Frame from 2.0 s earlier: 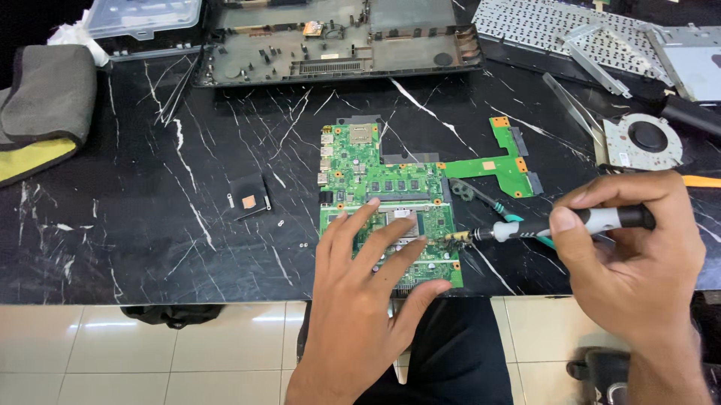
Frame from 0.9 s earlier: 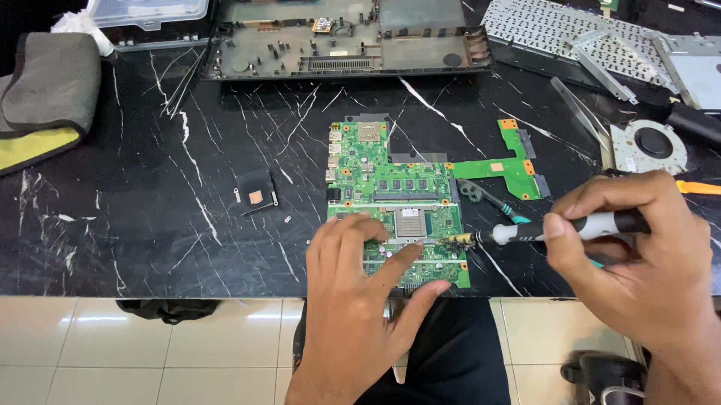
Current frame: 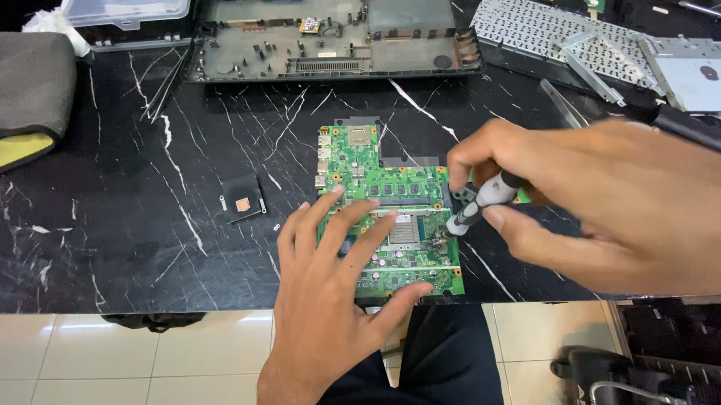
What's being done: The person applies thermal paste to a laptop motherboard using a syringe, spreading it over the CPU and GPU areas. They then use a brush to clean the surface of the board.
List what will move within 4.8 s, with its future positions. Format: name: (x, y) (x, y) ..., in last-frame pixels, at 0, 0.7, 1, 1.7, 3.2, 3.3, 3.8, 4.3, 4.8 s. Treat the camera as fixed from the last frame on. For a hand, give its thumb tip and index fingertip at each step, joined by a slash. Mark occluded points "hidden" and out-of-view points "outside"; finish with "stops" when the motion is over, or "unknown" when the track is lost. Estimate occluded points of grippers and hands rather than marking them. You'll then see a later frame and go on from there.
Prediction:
gray and black precision screwdriver: (484, 200) (492, 200) (494, 196) (481, 207) (485, 215) (479, 225) (534, 195) (491, 213) (432, 193)
left hand: (430, 286)/(394, 218) (430, 284)/(401, 230) (430, 286)/(399, 230) (427, 284)/(397, 230) (425, 286)/(394, 230) (425, 285)/(393, 231) (424, 287)/(393, 231) (351, 255)/(353, 250) (276, 261)/(281, 256)
right hand: (486, 221)/(460, 179) (476, 219)/(468, 188) (472, 224)/(464, 184) (496, 252)/(468, 183) (491, 268)/(478, 201) (485, 237)/(475, 202) (547, 190)/(552, 162) (533, 183)/(543, 175) (467, 165)/(481, 165)

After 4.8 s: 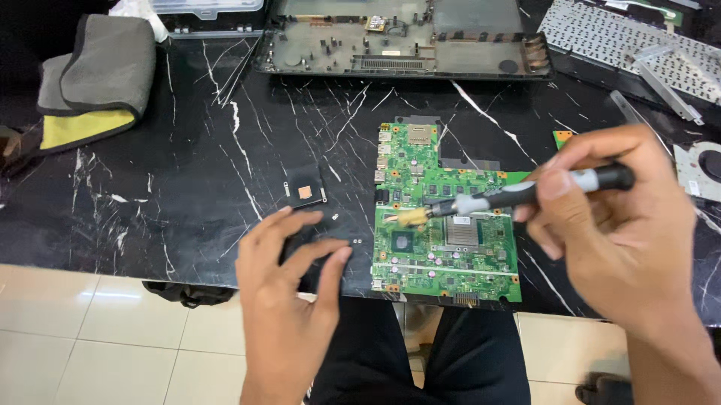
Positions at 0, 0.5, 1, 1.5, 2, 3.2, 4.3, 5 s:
gray and black precision screwdriver: (507, 197) (536, 192) (525, 197) (520, 198) (487, 190) (474, 171) (470, 177) (487, 176)
left hand: (341, 249)/(346, 245) (370, 244)/(367, 231) (403, 235)/(429, 209) (396, 247)/(435, 208) (406, 238)/(430, 194) (481, 283)/(423, 176) (478, 284)/(419, 181) (472, 286)/(421, 186)
right hand: (550, 171)/(564, 173) (563, 169)/(585, 164) (552, 176)/(564, 172) (537, 191)/(551, 176) (481, 171)/(489, 159) (491, 190)/(468, 156) (494, 198)/(459, 153) (459, 194)/(481, 157)

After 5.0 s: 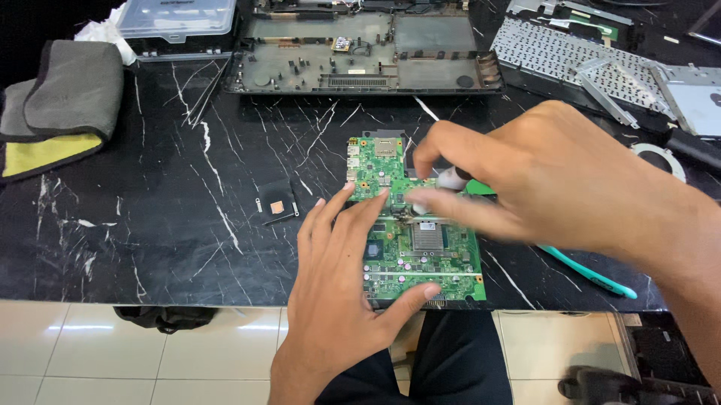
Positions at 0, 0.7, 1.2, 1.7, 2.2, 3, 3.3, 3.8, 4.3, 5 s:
gray and black precision screwdriver: (444, 183) (486, 179) (521, 196) (481, 207) (483, 208) (495, 202) (494, 203) (491, 207) (482, 208) (478, 207)
left hand: (437, 287)/(387, 195) (379, 241)/(380, 204) (399, 238)/(397, 224) (342, 247)/(348, 240) (321, 264)/(325, 256) (426, 250)/(449, 222) (409, 252)/(444, 217) (402, 256)/(446, 216) (406, 253)/(443, 217) (394, 258)/(442, 217)
right hand: (420, 201)/(438, 167) (497, 169)/(508, 141) (573, 161)/(583, 162) (524, 176)/(532, 175) (525, 179)/(536, 176) (513, 223)/(498, 198) (506, 226)/(493, 207) (500, 229)/(490, 207) (491, 232)/(483, 210) (490, 233)/(481, 209)

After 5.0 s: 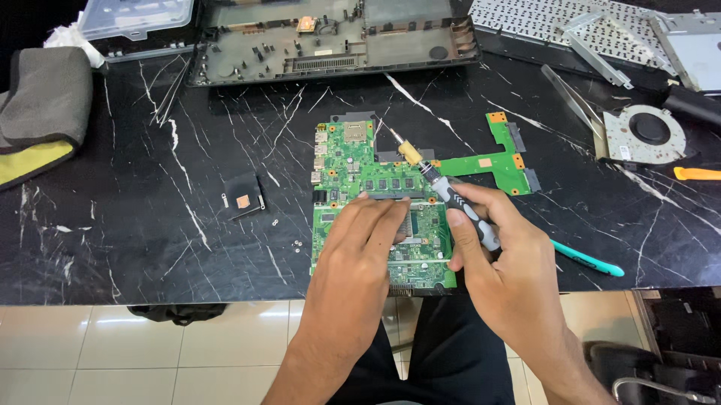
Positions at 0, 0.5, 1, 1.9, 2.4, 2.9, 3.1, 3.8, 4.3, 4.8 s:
gray and black precision screwdriver: (444, 189) (443, 189) (443, 189) (447, 190) (449, 188) (451, 189) (450, 189) (453, 194) (457, 172) (406, 180)
silver metal heatsink plate: (403, 226) (404, 226) (403, 227) (375, 201) (379, 233) (393, 245) (377, 242) (259, 239) (211, 225) (217, 223)
left hand: (361, 247)/(405, 203) (361, 246)/(405, 201) (362, 248)/(405, 200) (364, 213)/(366, 176) (357, 241)/(376, 196) (368, 252)/(393, 213) (350, 253)/(374, 215) (244, 251)/(247, 228) (192, 239)/(191, 216) (199, 237)/(199, 213)
right hand: (455, 216)/(450, 191) (454, 216)/(450, 191) (454, 216)/(451, 192) (456, 215)/(452, 191) (458, 215)/(455, 190) (459, 214)/(456, 190) (459, 216)/(456, 193) (462, 220)/(458, 198) (463, 194)/(455, 200) (409, 195)/(414, 204)

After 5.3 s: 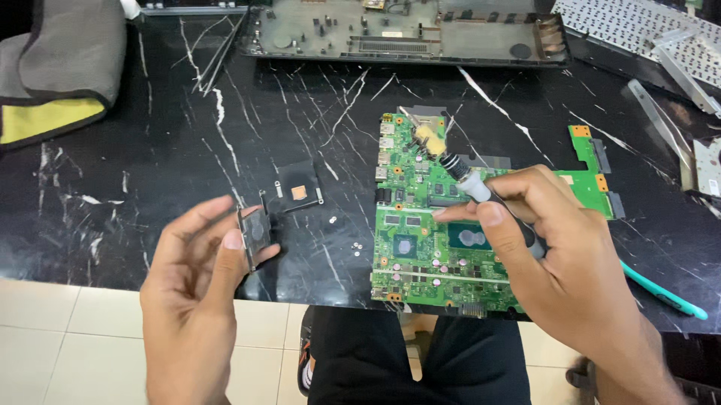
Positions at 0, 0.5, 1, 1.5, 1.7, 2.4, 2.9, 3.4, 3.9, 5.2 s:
gray and black precision screwdriver: (475, 188) (371, 209) (345, 222) (321, 231) (336, 219) (302, 125) (315, 124) stops
silver metal heatsink plate: (256, 231) (299, 234) (299, 259) (294, 259) (297, 256) stops
teal and gray toothbrush: (631, 273) (631, 273) (631, 273) (631, 273) (631, 273) (631, 273) (631, 273) (634, 253) (570, 228) (593, 229)
left hand: (232, 235)/(230, 204) (282, 247)/(278, 192) (283, 291)/(269, 218) (273, 278)/(270, 225) (275, 278)/(270, 224) (264, 262)/(275, 200) (404, 292)/(414, 229) (510, 287)/(527, 228) (382, 224)/(417, 188) (385, 225)/(413, 191)
right hand: (485, 209)/(484, 218) (302, 305)/(333, 218) (323, 293)/(361, 248) (311, 283)/(348, 252) (313, 248)/(367, 249) (296, 135)/(306, 120) (622, 161)/(605, 143) (635, 261)/(641, 249) (570, 246)/(591, 242) (590, 239)/(604, 243)

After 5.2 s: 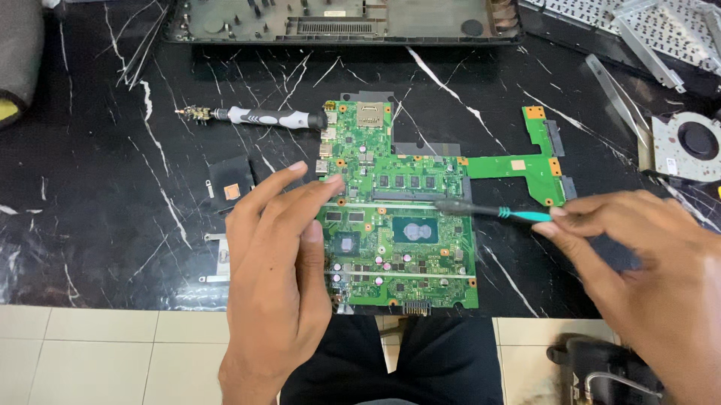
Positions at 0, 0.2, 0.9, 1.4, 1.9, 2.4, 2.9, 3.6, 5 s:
teal and gray toothbrush: (543, 217) (533, 219) (538, 239) (550, 242) (545, 240) (549, 243) (540, 247) (531, 242) (529, 243)
left hand: (310, 227)/(335, 189) (309, 228)/(336, 190) (310, 228)/(336, 191) (311, 229)/(338, 193) (311, 230)/(338, 195) (313, 232)/(342, 196) (311, 231)/(342, 197) (303, 240)/(344, 200) (307, 239)/(348, 197)
right hand: (539, 229)/(553, 233) (535, 232)/(550, 236) (544, 247)/(557, 247) (550, 252)/(569, 255) (545, 259)/(567, 257) (548, 264)/(565, 265) (539, 269)/(553, 264) (531, 263)/(546, 262) (523, 257)/(542, 260)

